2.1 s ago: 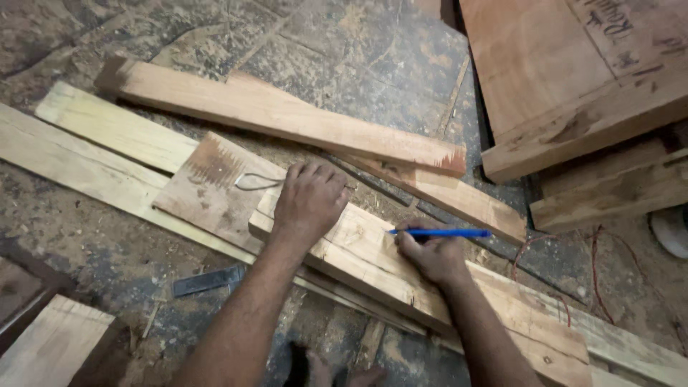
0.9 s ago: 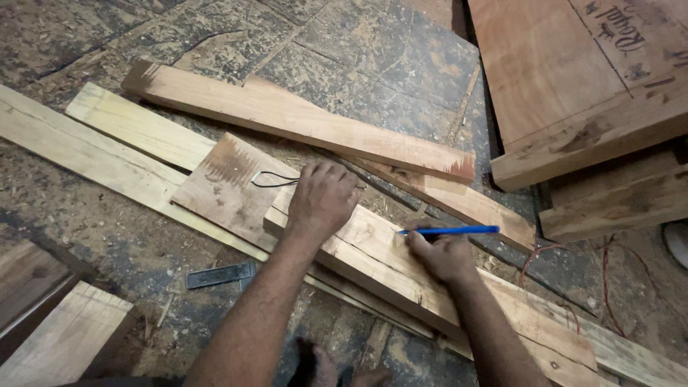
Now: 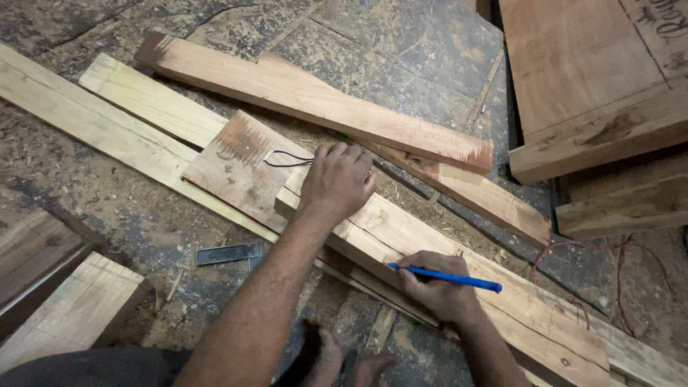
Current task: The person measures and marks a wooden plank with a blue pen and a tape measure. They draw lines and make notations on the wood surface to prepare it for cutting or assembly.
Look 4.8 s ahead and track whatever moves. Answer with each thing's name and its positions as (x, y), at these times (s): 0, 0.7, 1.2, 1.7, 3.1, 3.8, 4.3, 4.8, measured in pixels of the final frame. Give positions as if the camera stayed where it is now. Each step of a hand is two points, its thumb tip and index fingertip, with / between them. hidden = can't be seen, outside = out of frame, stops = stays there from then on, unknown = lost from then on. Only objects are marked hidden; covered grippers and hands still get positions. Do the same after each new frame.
blue pen: (445, 276) (454, 274) (446, 276) (454, 271) (436, 268) (425, 267) stops
left hand: (373, 177)/(364, 159) (373, 175)/(364, 160) (373, 176)/(367, 155) (373, 176)/(366, 157) (367, 179)/(358, 167) (360, 180)/(351, 173) stops
right hand: (402, 273)/(402, 266) (409, 269)/(409, 266) (404, 272)/(403, 267) (410, 268)/(411, 265) (396, 271)/(394, 265) stops

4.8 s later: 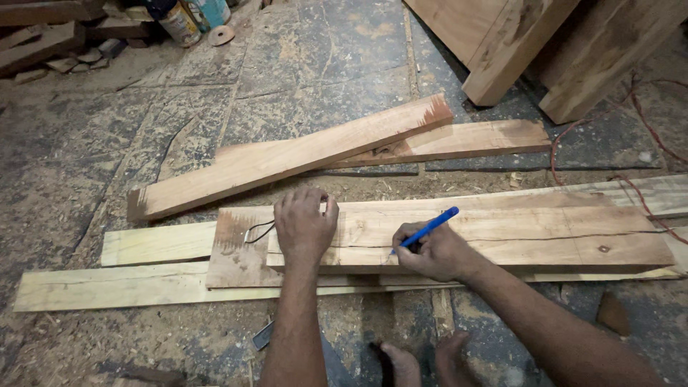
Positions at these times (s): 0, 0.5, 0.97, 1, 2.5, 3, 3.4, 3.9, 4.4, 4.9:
blue pen: (426, 230) (427, 233) (430, 229) (431, 228) (439, 202) (432, 194) (428, 193) (430, 192) (428, 196) (438, 195)
right hand: (398, 253)/(399, 252) (399, 254)/(399, 252) (404, 251)/(407, 247) (404, 250)/(407, 247) (406, 223)/(403, 219) (400, 213)/(401, 214) (400, 215)/(402, 219) (404, 215)/(407, 220) (408, 220)/(411, 226) (410, 218)/(413, 220)

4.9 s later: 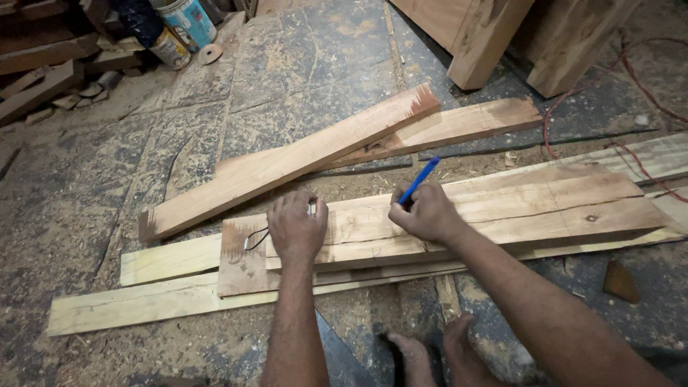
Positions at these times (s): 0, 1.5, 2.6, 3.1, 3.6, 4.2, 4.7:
blue pen: (417, 182) (417, 189) (418, 180) (431, 217) (443, 207) (447, 200) (441, 203)
left hand: (320, 201)/(311, 200) (321, 200)/(312, 198) (321, 201)/(313, 200) (321, 197)/(314, 199) (322, 193)/(313, 191) (323, 191)/(313, 188) (325, 187)/(315, 187)
right hand: (393, 207)/(397, 209) (391, 208)/(396, 207) (395, 202)/(398, 208) (402, 240)/(400, 234) (413, 233)/(410, 230) (417, 221)/(417, 219) (413, 224)/(410, 220)

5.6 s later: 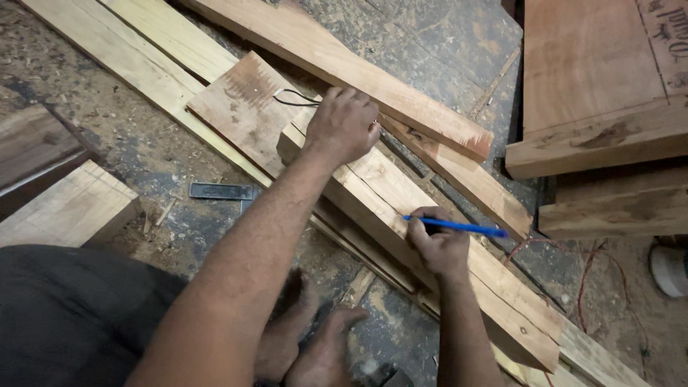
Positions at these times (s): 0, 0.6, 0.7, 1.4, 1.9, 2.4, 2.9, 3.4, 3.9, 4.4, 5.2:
blue pen: (456, 226) (455, 225) (454, 224) (454, 220) (471, 202) (468, 203) (477, 198) (475, 196) (478, 200) (478, 210) (435, 199)
tape measure with black wrist strap: (349, 114) (349, 114) (349, 114) (349, 114) (351, 112) (349, 113) (349, 111) (349, 113) (349, 113) (350, 113) (352, 162)
left hand: (376, 126)/(367, 116) (377, 126)/(368, 115) (378, 126)/(370, 112) (378, 126)/(369, 115) (379, 124)/(373, 108) (378, 124)/(369, 115) (378, 123)/(368, 113) (377, 124)/(370, 116) (379, 123)/(369, 114) (378, 124)/(369, 118) (370, 166)/(370, 157)
right hand: (411, 219)/(411, 218) (413, 218)/(413, 215) (413, 218)/(413, 217) (418, 216)/(419, 214) (434, 203)/(432, 198) (429, 205)/(427, 202) (437, 196)/(435, 195) (433, 198)/(434, 199) (436, 203)/(435, 203) (435, 209)/(434, 209) (415, 209)/(413, 211)

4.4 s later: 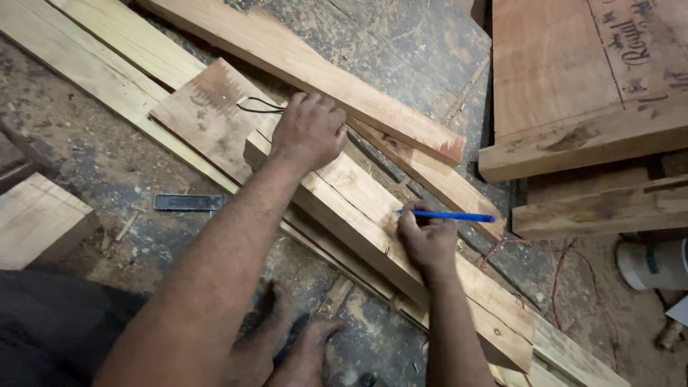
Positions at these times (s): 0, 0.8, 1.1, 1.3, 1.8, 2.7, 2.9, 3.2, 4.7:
blue pen: (446, 215) (404, 205) (397, 195) (395, 197) (409, 207) (406, 197) (409, 199) (409, 199) (415, 196)
tape measure with black wrist strap: (315, 119) (317, 170) (312, 168) (311, 167) (317, 172) stops
left hand: (343, 130)/(335, 124) (336, 173)/(336, 164) (329, 170)/(328, 162) (328, 169)/(326, 162) (337, 173)/(337, 167) (345, 172)/(341, 166) stops
right hand: (405, 215)/(404, 216) (384, 216)/(382, 217) (377, 216)/(379, 218) (378, 213)/(377, 215) (384, 211)/(382, 205) (379, 198)/(376, 193) (380, 200)/(379, 193) (381, 198)/(380, 191) (388, 201)/(384, 199)

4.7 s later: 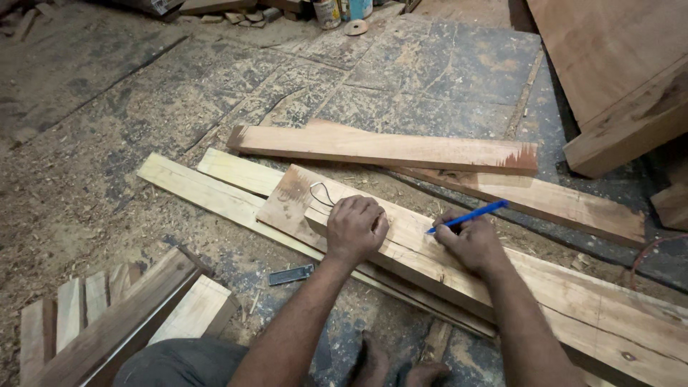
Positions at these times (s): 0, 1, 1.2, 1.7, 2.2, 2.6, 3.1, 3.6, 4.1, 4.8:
blue pen: (468, 217) (476, 220) (480, 217) (489, 217) (477, 222) (477, 220) (483, 214) (501, 214) (486, 225) (498, 226)
right hand: (440, 230)/(439, 229) (445, 231)/(448, 230) (451, 228)/(453, 227) (458, 228)/(458, 231) (444, 233)/(446, 236) (446, 236)/(451, 242) (451, 226)/(458, 231) (464, 231)/(469, 237) (450, 239)/(453, 244) (458, 239)/(462, 245)

